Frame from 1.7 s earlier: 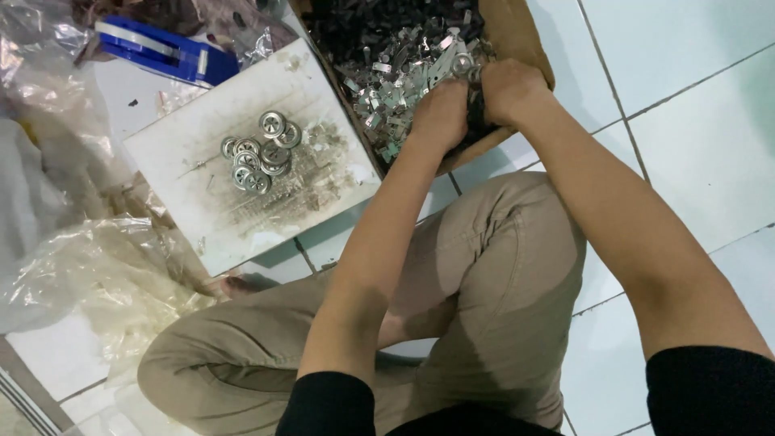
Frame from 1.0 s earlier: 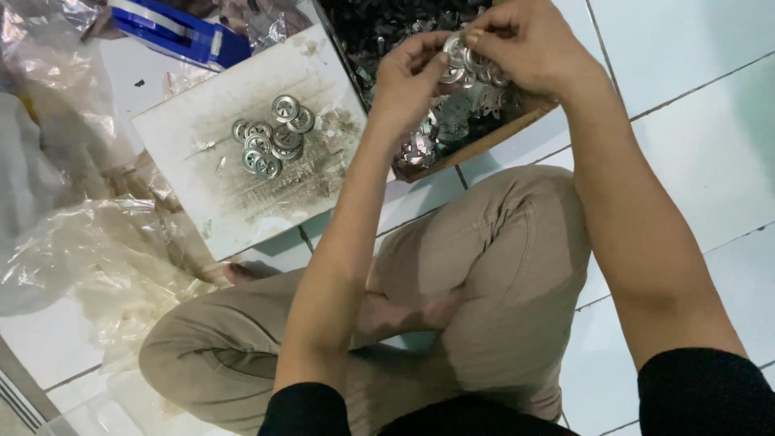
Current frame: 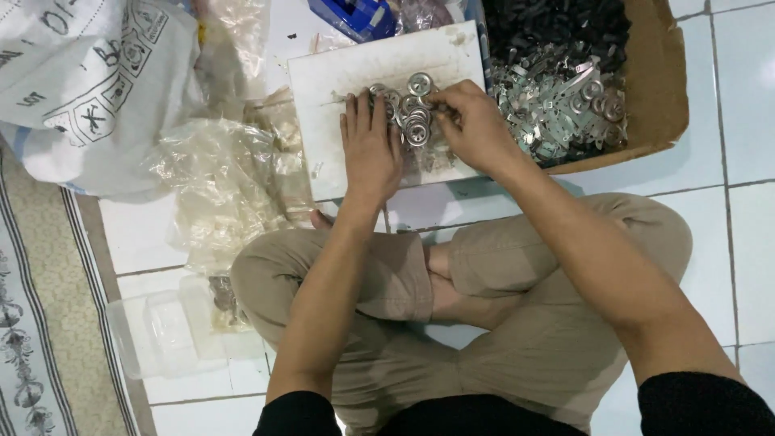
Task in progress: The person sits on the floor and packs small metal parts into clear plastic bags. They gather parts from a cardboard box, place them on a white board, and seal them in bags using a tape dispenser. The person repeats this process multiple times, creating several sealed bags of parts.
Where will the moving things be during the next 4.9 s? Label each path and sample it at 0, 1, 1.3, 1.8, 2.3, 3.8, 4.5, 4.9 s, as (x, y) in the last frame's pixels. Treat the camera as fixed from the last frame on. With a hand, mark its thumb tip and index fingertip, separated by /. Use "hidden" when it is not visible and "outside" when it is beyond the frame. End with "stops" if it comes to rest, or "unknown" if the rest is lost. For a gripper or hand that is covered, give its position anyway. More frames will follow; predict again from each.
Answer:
pile of round metal discs: (407, 111) (414, 97) (415, 95) (391, 113) (391, 113) (401, 114) (392, 107) (392, 107)
left hand: (395, 129)/(383, 96) (432, 112)/(403, 69) (438, 109)/(406, 67) (536, 114)/(558, 81) (564, 90)/(569, 93) (377, 110)/(370, 92) (556, 151)/(566, 154) (548, 123)/(571, 118)
right hand: (440, 115)/(428, 98) (439, 128)/(445, 131) (450, 107)/(449, 119) (623, 104)/(618, 109) (609, 113)/(606, 119) (417, 98)/(408, 85) (615, 122)/(612, 121) (632, 123)/(636, 123)

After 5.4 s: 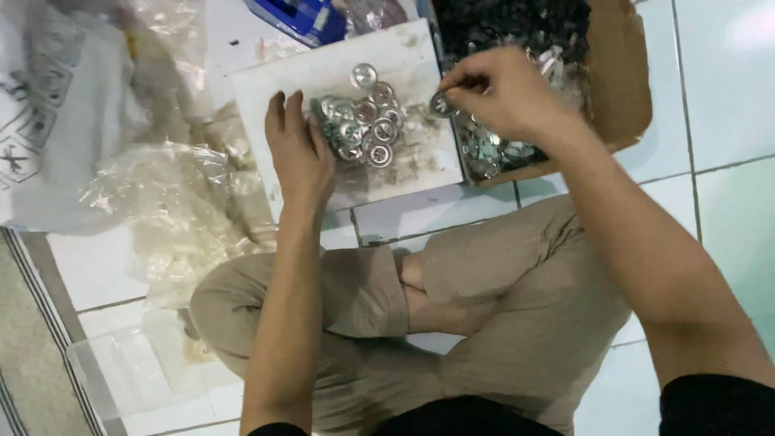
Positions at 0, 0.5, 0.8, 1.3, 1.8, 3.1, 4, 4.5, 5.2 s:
small clear plastic bag: hidden hidden hidden hidden hidden (166, 214) (202, 203) (290, 193) (308, 178)
pile of round metal discs: (360, 120) (366, 103) (368, 103) (368, 125) (361, 131) stops
left hand: (309, 119)/(298, 93) (355, 123)/(335, 85) (359, 123)/(347, 92) (357, 115)/(323, 81) (165, 310)/(151, 264) (197, 236)/(165, 235) (214, 215)/(214, 217) (223, 153)/(241, 156) (275, 240)/(254, 181)
right hand: (447, 93)/(440, 91) (361, 127)/(352, 89) (357, 125)/(355, 81) (360, 134)/(369, 77) (380, 146)/(390, 107) (386, 157)/(399, 121) (312, 262)/(311, 200) (358, 228)/(359, 203) (370, 205)/(371, 184)

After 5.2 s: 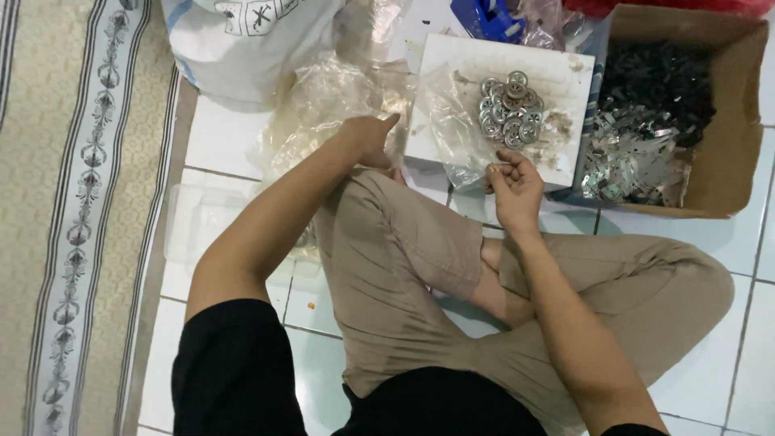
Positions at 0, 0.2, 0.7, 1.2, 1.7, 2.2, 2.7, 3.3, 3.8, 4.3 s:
small clear plastic bag: (453, 126) (454, 125) (452, 127) (457, 121) (460, 111) (468, 127) (470, 149) (490, 174) (503, 160) (499, 157)
left hand: (391, 168)/(398, 115) (375, 165)/(380, 124) (394, 153)/(394, 112) (366, 133)/(377, 118) (457, 155)/(461, 147) (457, 173)/(456, 166) (465, 179)/(467, 174) (478, 195)/(475, 183) (467, 204)/(467, 194) (471, 194)/(472, 186)
right hand: (491, 169)/(500, 154) (490, 164)/(497, 150) (488, 164)/(495, 150) (490, 158)/(499, 147) (480, 166)/(497, 144) (502, 164)/(503, 156) (494, 185)/(505, 164) (489, 216)/(505, 185) (494, 214)/(507, 191) (502, 202)/(510, 183)

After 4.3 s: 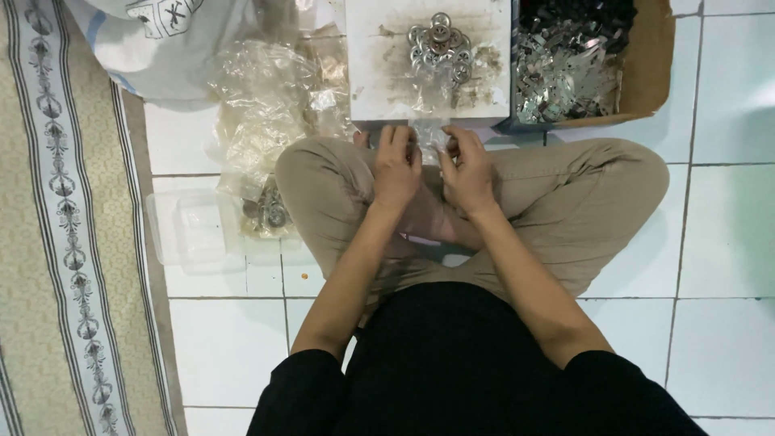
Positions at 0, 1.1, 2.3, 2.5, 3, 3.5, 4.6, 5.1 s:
small clear plastic bag: (430, 107) (407, 88) (384, 57) (389, 55) (389, 59) (394, 63) (389, 44) (391, 48)
small stack of metal discs: hidden hidden (449, 69) (455, 70) (442, 76) (430, 79) hidden hidden
left hand: (413, 147)/(411, 139) (394, 126)/(388, 98) (393, 86)/(394, 80) (399, 82)/(400, 74) (411, 81)/(410, 71) (413, 80)/(419, 72) (395, 77)/(398, 66) (403, 89)/(391, 70)
right hand: (442, 148)/(444, 129) (433, 118)/(436, 82) (440, 82)/(459, 53) (446, 79)/(458, 59) (438, 82)/(449, 68) (418, 88)/(422, 66) (436, 61)/(431, 3) (443, 54)/(433, 39)

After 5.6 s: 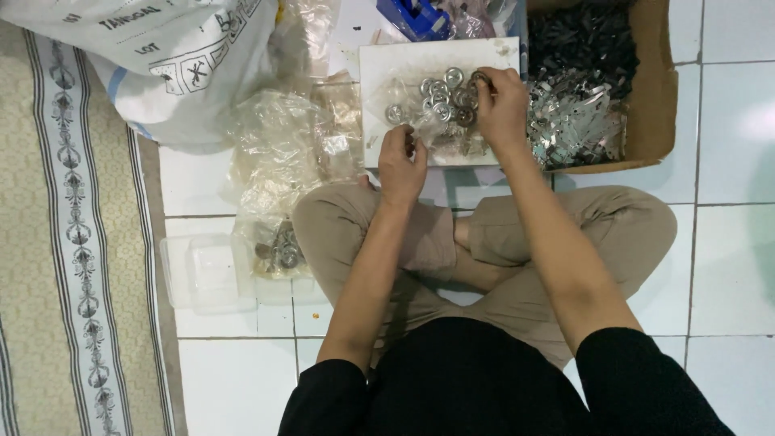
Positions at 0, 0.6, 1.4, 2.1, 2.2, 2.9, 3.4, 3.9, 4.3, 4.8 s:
small stack of metal discs: hidden hidden (466, 104) (473, 113) (454, 130) hidden hidden hidden hidden hidden
left hand: (417, 141)/(411, 130) (425, 143)/(424, 135) (414, 142)/(413, 132) (419, 136)/(418, 130) (421, 134)/(422, 130) (415, 133)/(413, 131) (402, 134)/(402, 127) (412, 136)/(413, 133) (411, 136)/(413, 129) (420, 140)/(424, 133)
right hand: (482, 79)/(479, 70) (431, 133)/(427, 137) (461, 128)/(463, 82) (465, 120)/(470, 102) (443, 139)/(454, 118) (428, 130)/(421, 135) (432, 140)/(446, 86) (453, 114)/(440, 99) (477, 104)/(469, 90) (434, 121)/(433, 109)

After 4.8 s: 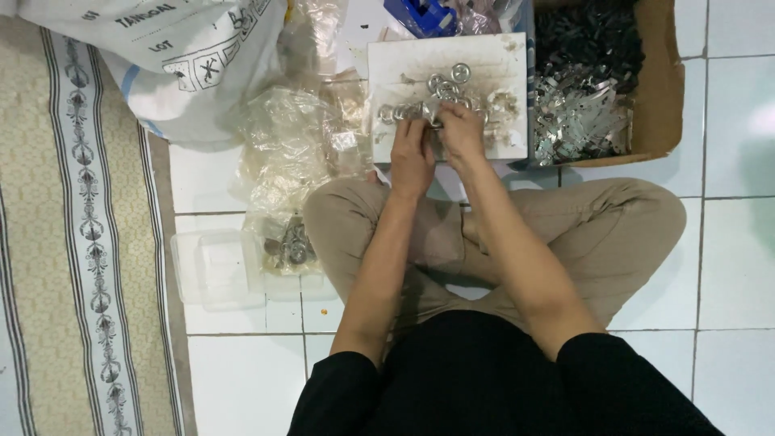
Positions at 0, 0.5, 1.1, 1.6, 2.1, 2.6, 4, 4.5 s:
left hand: (426, 133)/(430, 126) (415, 123)/(416, 123) (402, 138)/(399, 128) (416, 139)/(413, 132) (420, 124)/(419, 108) (431, 129)/(433, 115) (427, 133)/(430, 126) (430, 130)/(433, 122)
right hand: (439, 114)/(438, 104) (441, 121)/(439, 109) (447, 116)/(455, 87) (444, 111)/(441, 94) (482, 90)/(475, 82) (439, 126)/(434, 120) (454, 127)/(464, 100) (456, 119)/(465, 100)

